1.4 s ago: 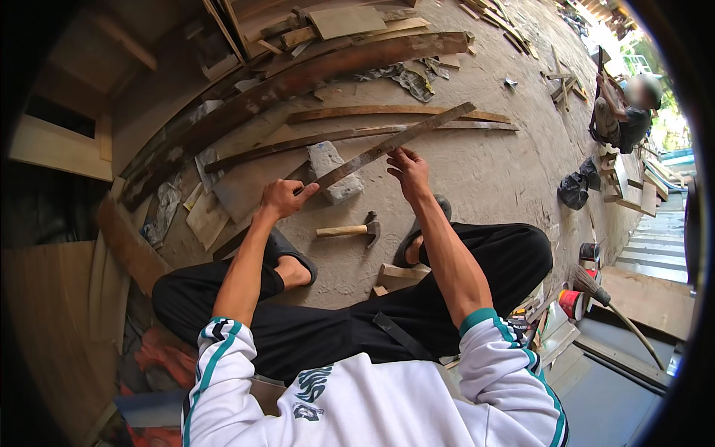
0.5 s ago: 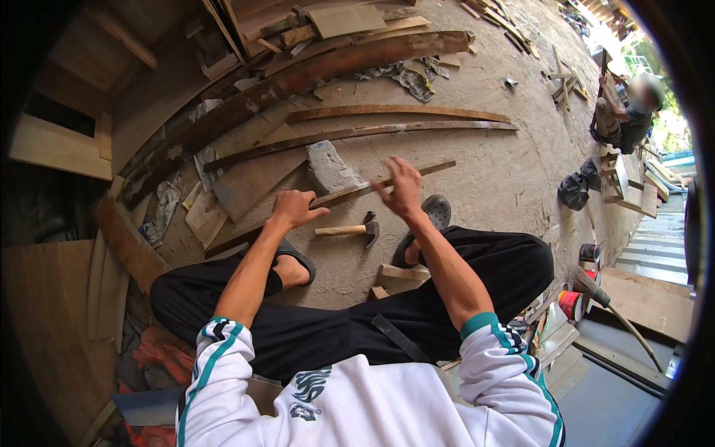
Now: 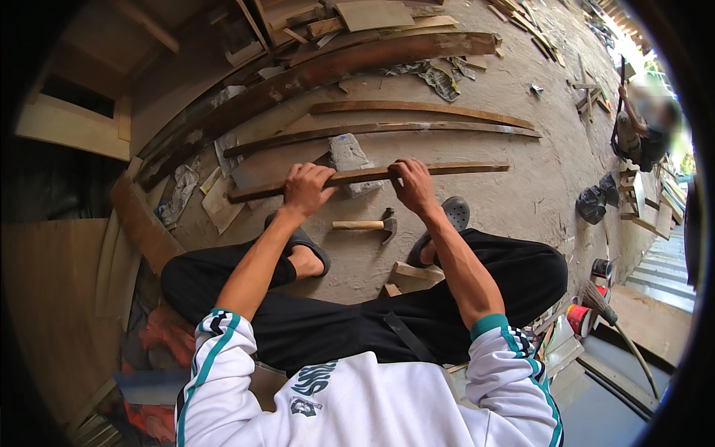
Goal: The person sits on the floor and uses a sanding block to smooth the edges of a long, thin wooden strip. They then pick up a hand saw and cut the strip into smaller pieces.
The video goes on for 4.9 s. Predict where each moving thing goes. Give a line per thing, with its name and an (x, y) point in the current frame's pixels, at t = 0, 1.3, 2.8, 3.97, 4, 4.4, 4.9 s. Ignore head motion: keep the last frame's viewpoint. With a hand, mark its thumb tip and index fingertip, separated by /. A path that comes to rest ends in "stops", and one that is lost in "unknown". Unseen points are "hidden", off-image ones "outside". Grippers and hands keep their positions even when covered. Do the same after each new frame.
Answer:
short brown wooden strip: (366, 174) (376, 184) (405, 149) stops
long weathered wooden strip: (380, 127) (380, 127) (380, 127) (380, 127) (380, 127) (380, 127) (361, 139)
orange-brown wooden strip: (422, 107) (422, 107) (422, 107) (422, 123) (422, 125) (420, 129) (417, 135)
left hand: (335, 189)/(332, 173) (261, 179)/(271, 183) (376, 180)/(339, 149) (376, 185)/(342, 157) (376, 186)/(342, 157) (379, 182)/(345, 156) (381, 182)/(348, 156)
right hand: (393, 176)/(393, 167) (404, 192)/(407, 184) (423, 150)/(427, 135) (408, 134)/(416, 124) (406, 135)/(416, 125) (403, 146)/(411, 130) (410, 150)/(403, 134)

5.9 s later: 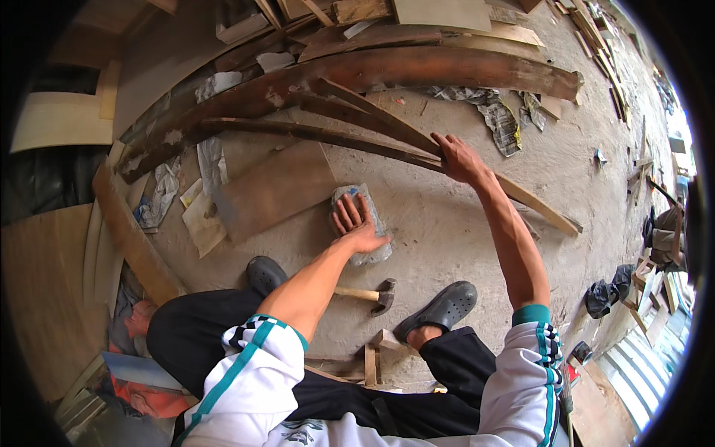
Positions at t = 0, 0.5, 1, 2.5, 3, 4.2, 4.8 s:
short brown wooden strip: (419, 142) (429, 139) (443, 124) (441, 118) stops
long weathered wooden strip: (374, 148) (395, 162) (395, 162) (387, 176) (388, 175) (365, 215) (390, 178)
orange-brown wooden strip: (458, 159) (452, 143) stops
brown-gray rectangular plywood panel: (275, 189) (275, 189) (275, 189) (275, 189) (275, 189) (275, 189) (264, 179)
left hand: (389, 240)/(357, 196) (391, 242)/(359, 195) (392, 241)/(361, 197) (392, 241)/(359, 196) (393, 240)/(361, 195) (259, 197)/(276, 199) (306, 203)/(300, 171)
right hand: (447, 155)/(434, 136) (442, 140)/(431, 129) (449, 129)/(441, 116) (396, 184)/(396, 169) (398, 182)/(400, 171) (425, 241)/(424, 224) (440, 210)/(443, 192)

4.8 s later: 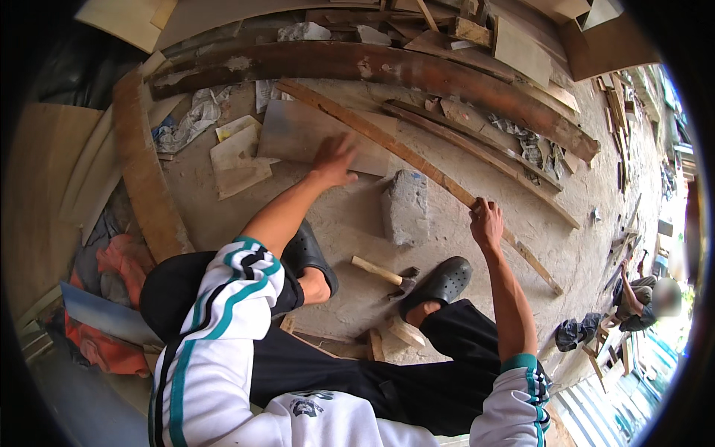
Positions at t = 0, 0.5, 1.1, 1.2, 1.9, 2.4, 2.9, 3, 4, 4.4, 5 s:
long weathered wooden strip: (436, 174) (433, 183) (447, 192) (453, 205) (433, 253) (430, 261) (445, 247) (448, 247) (462, 268) (456, 274) (444, 264)
brown-gray rectangular plywood panel: (324, 136) (298, 124) (254, 119) stops
left hand: (352, 174)/(358, 141) (344, 161)/(357, 140) (270, 97)/(289, 100) (274, 91)/(283, 94) (225, 168)/(240, 165) (224, 175)/(236, 176) (252, 157)/(280, 145) (257, 157)/(287, 146) (275, 166)/(275, 160) (276, 170)/(271, 178) (277, 168)/(275, 175)
right hand: (472, 214)/(479, 199) (471, 219)/(475, 205) (486, 230)/(490, 220) (489, 233)/(494, 224) (466, 269)/(483, 261) (444, 271)/(463, 256) (463, 258)/(483, 245) (467, 258)/(488, 246) (389, 222)/(405, 192) (327, 196)/(335, 182) (339, 207)/(355, 177)

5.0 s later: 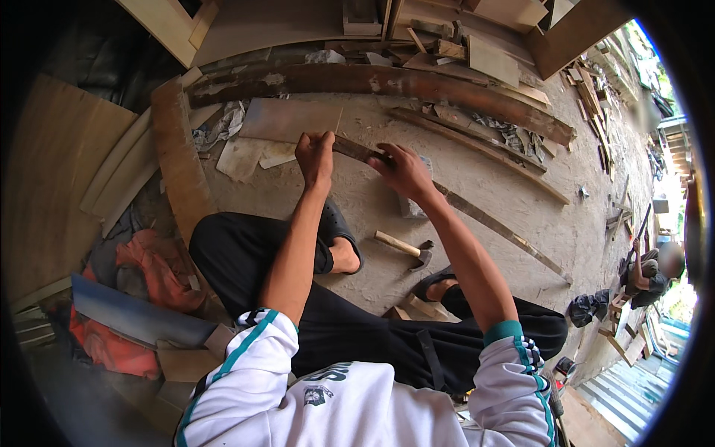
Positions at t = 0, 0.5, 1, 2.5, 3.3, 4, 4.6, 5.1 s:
long weathered wooden strip: (456, 201) (447, 213) (434, 195) (416, 137) (450, 63) (351, 85) (343, 169) (354, 186)
left hand: (329, 133)/(326, 140) (321, 135)/(327, 146) (269, 106)/(289, 111) (387, 173)/(362, 156) (445, 162)/(425, 158) (382, 101)/(358, 83) (346, 165)/(331, 173) (344, 172)/(335, 178)
right hand: (373, 162)/(382, 144) (464, 223)/(475, 219) (478, 222)/(487, 214) (480, 165)/(468, 171) (503, 69)/(511, 57) (407, 122)/(412, 100) (454, 210)/(476, 197) (484, 205)/(480, 208)

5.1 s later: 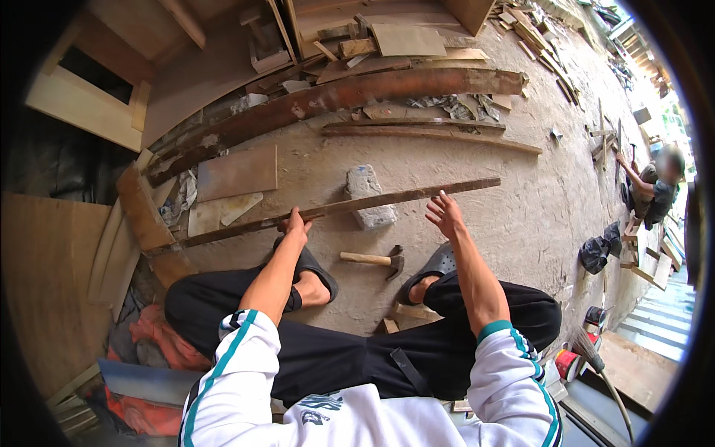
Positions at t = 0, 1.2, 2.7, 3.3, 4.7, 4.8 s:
long weathered wooden strip: (326, 210) (307, 196) (363, 167) stops
left hand: (296, 206)/(292, 213) (261, 229)/(274, 244) (426, 189)/(433, 184) (505, 261)/(505, 260) (505, 305)/(501, 303) (505, 303)/(501, 300)
right hand: (441, 191)/(443, 195) (307, 205)/(317, 212) (450, 197)/(448, 196) (502, 276)/(497, 275) (516, 336)/(516, 339) (526, 358)/(528, 362)

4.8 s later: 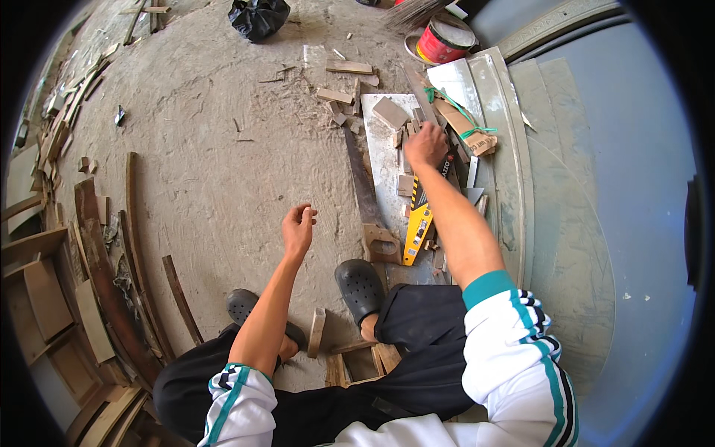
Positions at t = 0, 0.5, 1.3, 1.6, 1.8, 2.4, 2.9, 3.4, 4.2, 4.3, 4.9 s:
long flat metal ruler: (426, 113) (371, 83) (254, 257) (276, 276) (277, 275) (277, 271) (283, 283) (280, 276) (178, 378) (179, 384) (211, 367)
yellow and black saw sleeve: (425, 207) (425, 207) (425, 207) (425, 207) (305, 187) (296, 175) (385, 125) (447, 91) stops
left hand: (308, 207)/(309, 204) (297, 222)/(297, 216) (240, 278)/(249, 266) (258, 263)/(267, 260) (250, 258)/(257, 259) (253, 249)/(261, 250) (249, 261)/(256, 259) (246, 259)/(257, 255) (173, 398)/(177, 386) (173, 405)/(179, 391) (219, 413)/(221, 410)
right hand: (415, 136)/(424, 129) (389, 104)/(382, 87) (267, 253)/(263, 245) (316, 225)/(317, 217) (361, 194)/(359, 180) (338, 192)/(336, 187) (390, 154)/(394, 144) (318, 280)/(326, 266) (195, 377)/(177, 362) (191, 380)/(177, 374) (213, 353)/(205, 354)

